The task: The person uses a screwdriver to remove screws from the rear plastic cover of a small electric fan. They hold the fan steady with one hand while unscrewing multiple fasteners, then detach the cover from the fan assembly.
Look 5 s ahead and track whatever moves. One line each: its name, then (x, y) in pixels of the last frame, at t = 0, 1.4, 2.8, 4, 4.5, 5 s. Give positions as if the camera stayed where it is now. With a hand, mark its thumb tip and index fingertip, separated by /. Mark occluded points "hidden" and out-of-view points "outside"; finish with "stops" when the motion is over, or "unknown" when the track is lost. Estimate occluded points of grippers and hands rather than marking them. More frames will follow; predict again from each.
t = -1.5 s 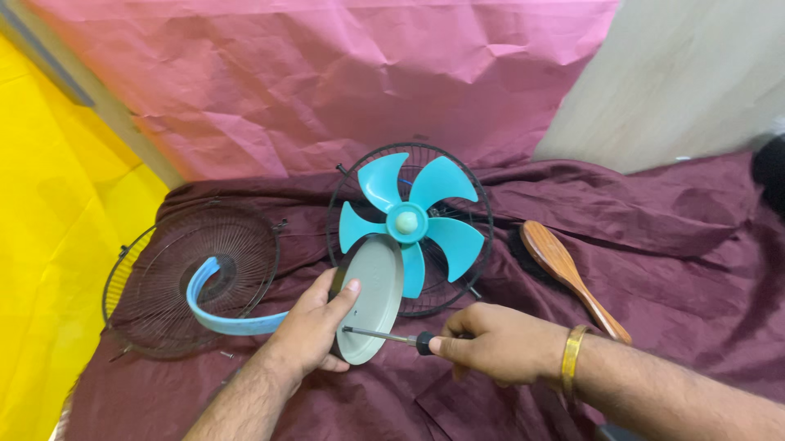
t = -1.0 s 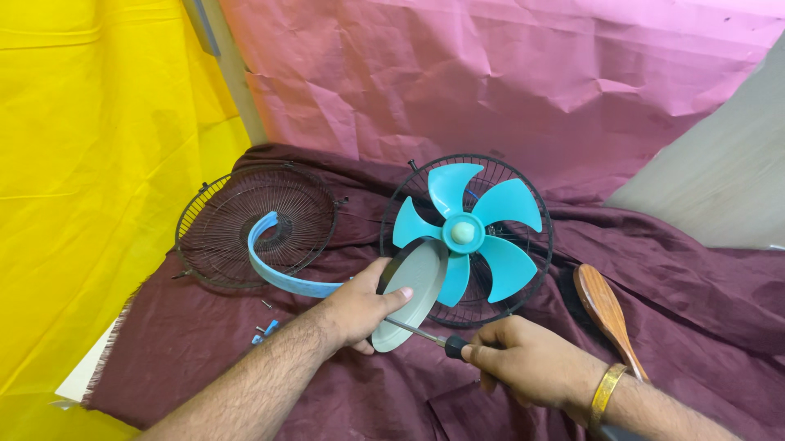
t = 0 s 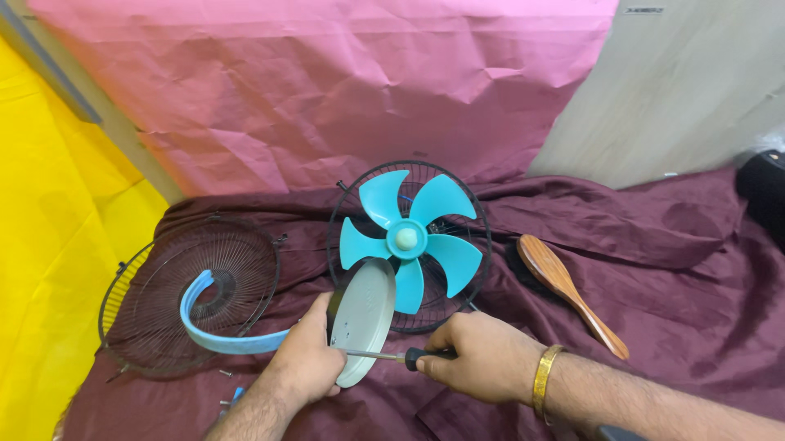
grey round fan base with curved blue bracket: (362, 320) (358, 321) (366, 325) (366, 327) (371, 331) (378, 330)
black-handled screwdriver: (415, 359) (414, 361) (417, 372) (427, 389) (436, 399) (438, 391)
left hand: (343, 353)/(346, 295) (336, 355)/(330, 292) (341, 364)/(340, 308) (362, 363)/(353, 309) (356, 374)/(356, 310) (364, 364)/(368, 306)
right hand: (421, 369)/(430, 363) (423, 365)/(439, 378) (426, 389)/(442, 382) (428, 410)/(461, 407) (433, 409)/(457, 429) (434, 413)/(461, 409)

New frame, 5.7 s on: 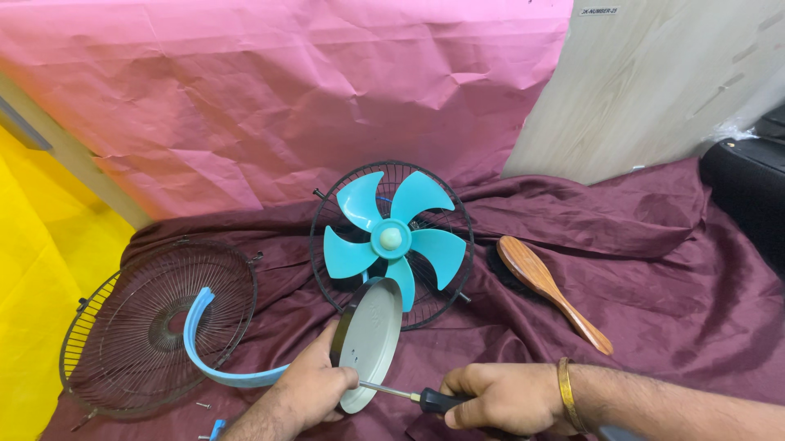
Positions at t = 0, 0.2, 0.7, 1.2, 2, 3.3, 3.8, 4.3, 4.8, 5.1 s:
grey round fan base with curved blue bracket: (367, 342) (368, 342) (366, 342) (365, 338) (373, 339) (370, 339) (369, 336) (369, 338) (361, 321) (287, 273)
black-handled screwdriver: (433, 401) (431, 404) (427, 406) (427, 400) (445, 400) (436, 395) (437, 391) (460, 400) (518, 375) (529, 365)
left hand: (358, 377)/(352, 319) (358, 373)/(349, 318) (358, 369)/(353, 321) (360, 366)/(351, 319) (375, 365)/(364, 323) (355, 373)/(355, 327) (356, 371)/(357, 330) (351, 362)/(357, 319) (343, 351)/(322, 299) (295, 329)/(261, 278)
right hand: (450, 424)/(449, 423) (444, 431)/(447, 411) (444, 431)/(446, 405) (448, 422)/(445, 394) (442, 425)/(461, 432) (431, 416)/(463, 410) (446, 412)/(447, 400) (477, 421)/(473, 404) (531, 403)/(528, 387) (537, 394)/(533, 377)

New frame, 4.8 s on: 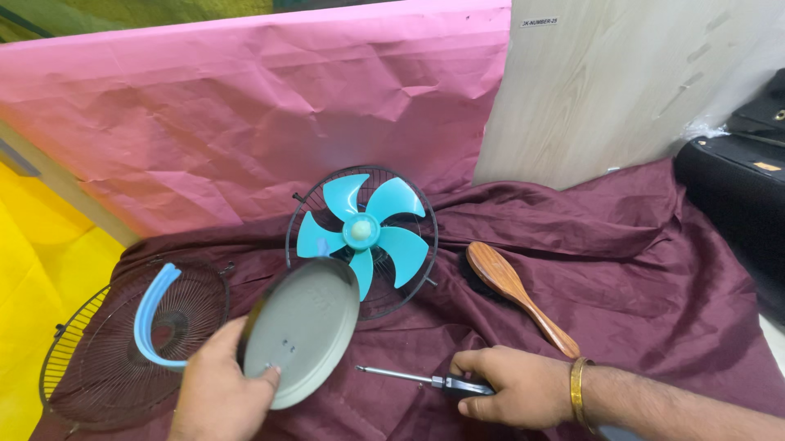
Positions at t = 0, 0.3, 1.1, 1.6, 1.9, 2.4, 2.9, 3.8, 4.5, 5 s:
grey round fan base with curved blue bracket: (300, 332) (206, 283) (256, 282) (279, 282) (292, 283) (294, 274) (290, 274) (310, 282) (314, 291) (308, 283)
black-handled screwdriver: (450, 383) (455, 373) (316, 351) (339, 346) (335, 363) (335, 367) (338, 361) (325, 375) (339, 368) (338, 375)
left hand: (279, 362)/(262, 311) (210, 338)/(182, 289) (207, 322)/(216, 252) (238, 286)/(249, 265) (255, 285)/(271, 271) (256, 278)/(271, 264) (251, 278)/(264, 261) (278, 285)/(288, 264) (279, 317)/(290, 267) (275, 317)/(282, 269)
right hand: (459, 412)/(461, 396) (459, 402)/(460, 385) (303, 392)/(319, 374) (334, 367)/(354, 360) (338, 391)/(362, 394) (334, 392)/(355, 382) (342, 387)/(364, 385) (326, 402)/(338, 369) (367, 414)/(347, 353) (346, 411)/(345, 358)

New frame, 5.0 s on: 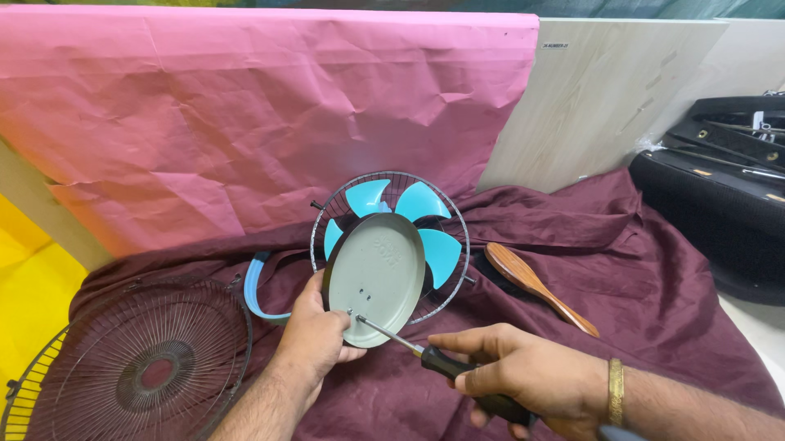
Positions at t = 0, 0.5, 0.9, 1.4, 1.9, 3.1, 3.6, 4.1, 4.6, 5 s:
left hand: (349, 314)/(342, 269) (354, 314)/(346, 267) (354, 325)/(348, 277) (349, 317)/(341, 266) (349, 323)/(343, 271) (338, 314)/(331, 261) (345, 313)/(328, 260) (354, 309)/(339, 268) (357, 315)/(346, 268) (360, 312)/(345, 266)
right hand: (460, 386)/(429, 345) (434, 357)/(434, 401) (435, 370)/(443, 410) (439, 368)/(452, 394) (439, 382)/(450, 397) (429, 365)/(425, 337) (431, 380)/(431, 374) (445, 375)/(439, 377) (445, 381)/(437, 377) (447, 378)/(444, 381)

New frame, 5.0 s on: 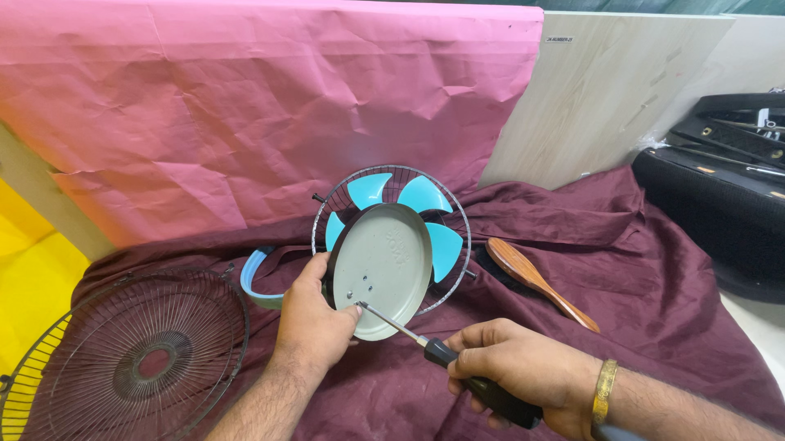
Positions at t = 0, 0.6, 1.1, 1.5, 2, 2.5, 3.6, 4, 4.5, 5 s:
black-handled screwdriver: (437, 352) (440, 352) (444, 353) (445, 351) (443, 354) (438, 348) (439, 347) (432, 337) stops
left hand: (361, 303)/(346, 257) (362, 302)/(348, 258) (359, 299)/(345, 263) (362, 311)/(344, 262) (358, 307)/(344, 262) (362, 305)/(345, 261) (362, 308)/(346, 267) (360, 309)/(343, 271) (362, 300)/(337, 269) (366, 303)/(344, 274)
right hand: (448, 369)/(445, 373) (450, 368)/(444, 371) (457, 366)/(445, 367) (456, 365)/(444, 366) (456, 370)/(445, 369) (450, 375)/(438, 354) (450, 368)/(441, 358) (462, 363)/(446, 346) (446, 347)/(428, 344) (440, 345)/(434, 336)

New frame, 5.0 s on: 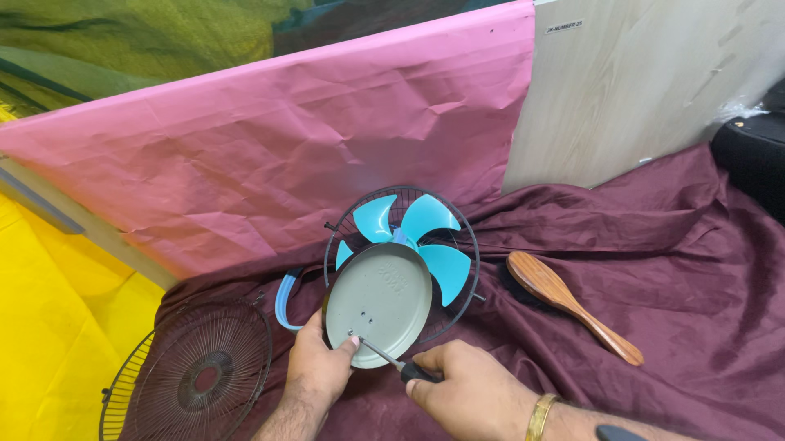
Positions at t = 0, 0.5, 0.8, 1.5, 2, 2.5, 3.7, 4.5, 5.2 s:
grey round fan base with curved blue bracket: (378, 305) (383, 305) (384, 307) (381, 300) (374, 308) (370, 305) (361, 296) stops
black-handled screwdriver: (412, 374) (421, 387) (427, 385) (421, 386) (414, 386) (414, 383) (415, 365) stops
left hand: (357, 335)/(339, 305) (362, 337)/(346, 307) (362, 340)/(343, 303) (360, 341)/(348, 300) (351, 355)/(344, 303) (351, 356)/(353, 316) (345, 349)/(351, 300) (348, 347)/(348, 302) (348, 341)/(347, 300)
right hand: (415, 387)/(418, 372) (418, 379)/(441, 425) (419, 388)/(451, 414) (418, 399)/(433, 421) (429, 401)/(426, 420) (420, 407)/(423, 399) (422, 386)/(431, 372) (426, 407)/(424, 359) (425, 404)/(433, 378)

